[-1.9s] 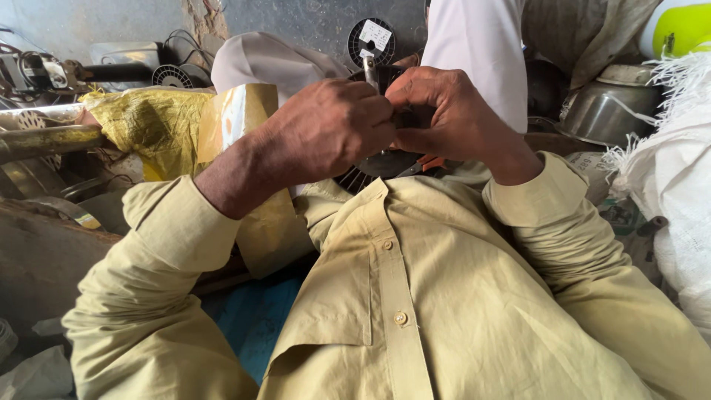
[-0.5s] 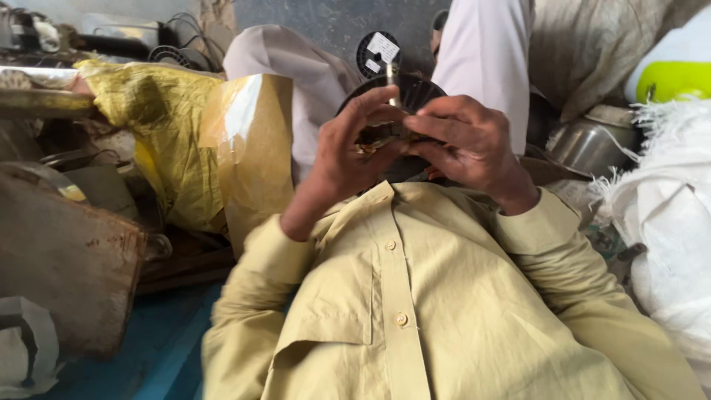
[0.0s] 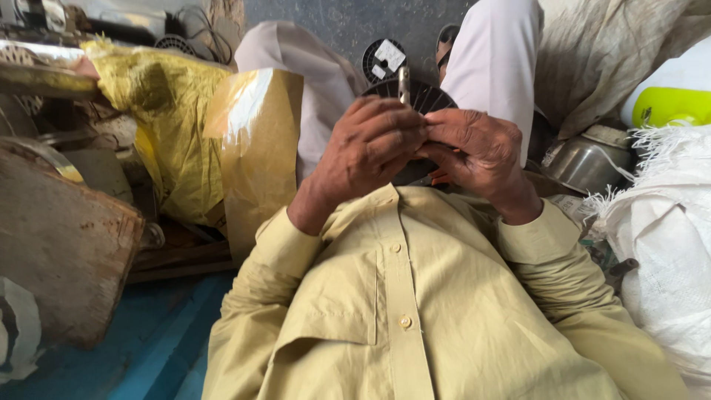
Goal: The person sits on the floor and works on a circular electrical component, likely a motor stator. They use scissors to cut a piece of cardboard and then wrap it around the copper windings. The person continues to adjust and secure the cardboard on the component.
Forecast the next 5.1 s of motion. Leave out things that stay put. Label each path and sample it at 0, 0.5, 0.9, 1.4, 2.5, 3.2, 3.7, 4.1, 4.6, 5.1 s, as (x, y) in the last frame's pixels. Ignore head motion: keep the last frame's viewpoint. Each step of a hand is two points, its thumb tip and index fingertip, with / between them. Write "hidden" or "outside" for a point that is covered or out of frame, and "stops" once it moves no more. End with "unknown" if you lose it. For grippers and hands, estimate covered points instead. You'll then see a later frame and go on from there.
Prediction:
motor stator with metal shaft: (407, 133) (410, 136) (408, 129) (410, 130) (391, 128) (391, 128) (387, 126) (384, 125) (387, 122) (390, 124)
small cardboard strip: hidden hidden hidden hidden hidden (390, 138) (392, 136) (393, 135) (393, 131) (386, 122)
left hand: (418, 149)/(419, 132) (416, 150)/(414, 127) (386, 146)/(379, 97) (390, 147)/(392, 93) (405, 174)/(386, 142) (372, 146)/(362, 136) (391, 148)/(370, 122) (392, 150)/(375, 124) (390, 141)/(379, 120) (378, 125)/(359, 76)
right hand: (420, 149)/(428, 130) (426, 147)/(436, 117) (434, 149)/(439, 122) (434, 137)/(444, 126) (441, 137)/(453, 109) (409, 143)/(416, 128) (404, 142)/(411, 115) (404, 139)/(416, 109) (398, 142)/(414, 113) (391, 141)/(393, 88)

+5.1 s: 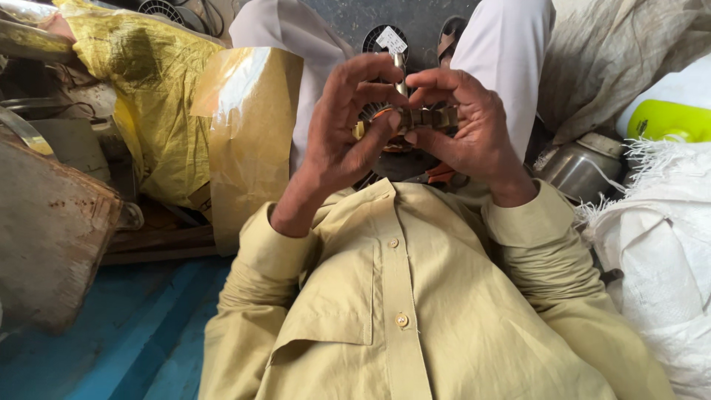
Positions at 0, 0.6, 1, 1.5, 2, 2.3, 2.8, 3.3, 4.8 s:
motor stator with metal shaft: (408, 120) (420, 121) (425, 122) (428, 123) (417, 131) (401, 135) stops
left hand: (394, 120)/(382, 67) (414, 131)/(415, 126) (420, 132)/(416, 127) (429, 145)/(406, 147) (411, 146)/(424, 120) (406, 146)/(393, 86) (410, 138)/(408, 123) (407, 136)/(389, 91) (410, 138)/(406, 128)
right hand: (405, 137)/(412, 82) (412, 136)/(423, 80) (416, 136)/(422, 82) (421, 139)/(423, 96) (414, 146)/(423, 106) (406, 147)/(413, 123) (412, 146)/(421, 118) (412, 139)/(415, 119) (414, 136)/(421, 125)

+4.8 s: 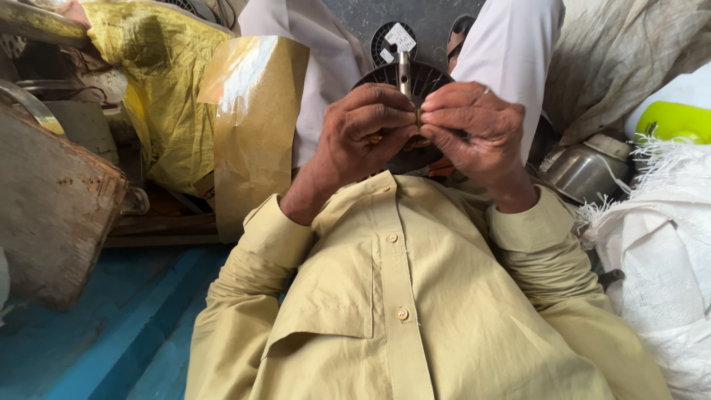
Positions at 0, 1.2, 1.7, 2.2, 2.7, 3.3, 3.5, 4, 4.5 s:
thin copper wire: hidden hidden hidden hidden hidden (468, 43) (398, 16) (390, 76) hidden
left hand: (415, 129)/(412, 118) (416, 127)/(421, 114) (374, 144)/(366, 125) (388, 137)/(374, 120) (394, 137)/(381, 97) (364, 118)/(340, 59) (354, 64)/(349, 45) (403, 176)/(407, 162) (396, 36)/(394, 35)
right hand: (420, 127)/(427, 116) (442, 131)/(447, 112) (440, 84)/(415, 71) (409, 97)/(396, 98) (435, 99)/(420, 45) (470, 33)/(471, 36) outside (410, 70)/(414, 47) (483, 6)/outside

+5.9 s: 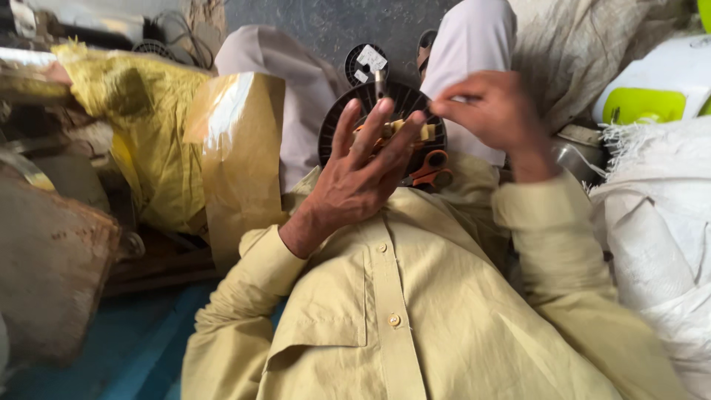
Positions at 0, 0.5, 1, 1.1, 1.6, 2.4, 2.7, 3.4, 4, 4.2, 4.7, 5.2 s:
motor stator with metal shaft: (391, 133) (397, 130) (399, 116) (395, 121) (392, 115) (389, 119) (389, 125) (393, 124) (379, 123) stops
thin copper wire: (429, 112) (418, 93) (421, 62) (416, 60) (407, 61) hidden hidden hidden (413, 179) (445, 101) (393, 147) (446, 92)
left hand: (409, 165)/(419, 139) (393, 144)/(369, 80) (403, 147)/(395, 52) (403, 142)/(405, 56) (407, 131)/(397, 68) (384, 125)/(376, 111) (381, 134)/(378, 124) (382, 138)/(384, 119) (381, 114)/(383, 103) (395, 151)/(402, 138) (386, 78)/(386, 68) (395, 148)/(396, 142)
right hand: (435, 110)/(439, 100) (426, 67)/(429, 63) (431, 51)/(435, 46) (432, 52)/(435, 48) (432, 55)/(434, 26) (421, 129)/(421, 117) (404, 122)/(411, 108) (420, 117)/(411, 101) (427, 185)/(433, 190) (462, 96)/(470, 92) (412, 138)/(411, 131) (443, 106)/(464, 96)

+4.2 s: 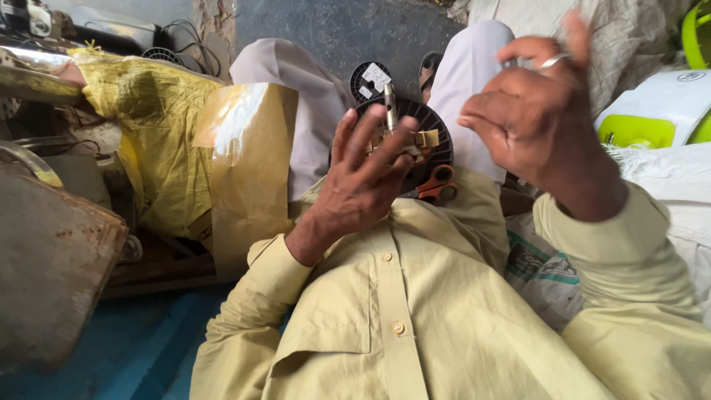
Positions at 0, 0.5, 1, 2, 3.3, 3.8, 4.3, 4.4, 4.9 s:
thin copper wire: (458, 123) (406, 165) (456, 113) (400, 85) (378, 118) (396, 74) (417, 103) (400, 82) (430, 132)
left hand: (405, 169)/(413, 156) (399, 99)/(400, 89) (406, 166)/(407, 160) (406, 92)/(393, 90) (403, 105)/(399, 93) (384, 107)/(377, 100) (397, 165)/(396, 154) (392, 121)/(387, 113) (392, 175)/(396, 164)
right hand: (473, 120)/(482, 117) (424, 157)/(424, 151) (452, 127)/(473, 118) (405, 93)/(422, 91) (411, 129)/(398, 115) (402, 75)/(406, 67) (420, 103)/(424, 97) (408, 76)/(416, 69) (435, 137)/(439, 128)

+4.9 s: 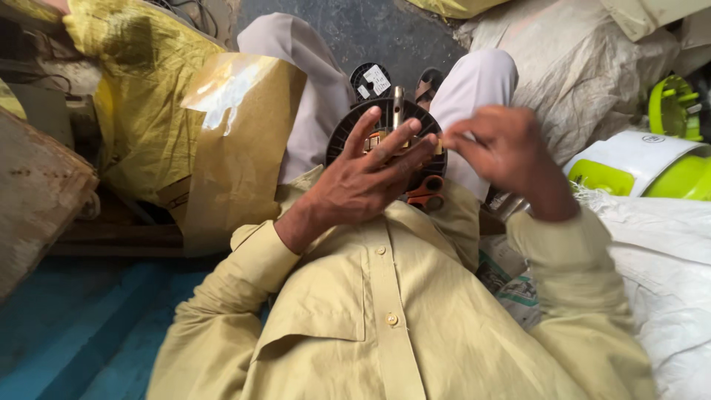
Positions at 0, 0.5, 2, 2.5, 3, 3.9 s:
thin copper wire: (440, 140) (404, 181) (427, 89) (439, 162) (398, 166) (456, 119)
left hand: (402, 174)/(408, 164) (401, 119)/(405, 114) (429, 93)/(417, 89) (408, 164)/(420, 139) (416, 119)/(423, 114) (401, 168)/(412, 144)
right hand: (442, 145)/(448, 138) (424, 191)/(419, 192) (439, 63)/(440, 64) (438, 165)/(446, 162) (415, 163)/(416, 169) (451, 131)/(463, 135)

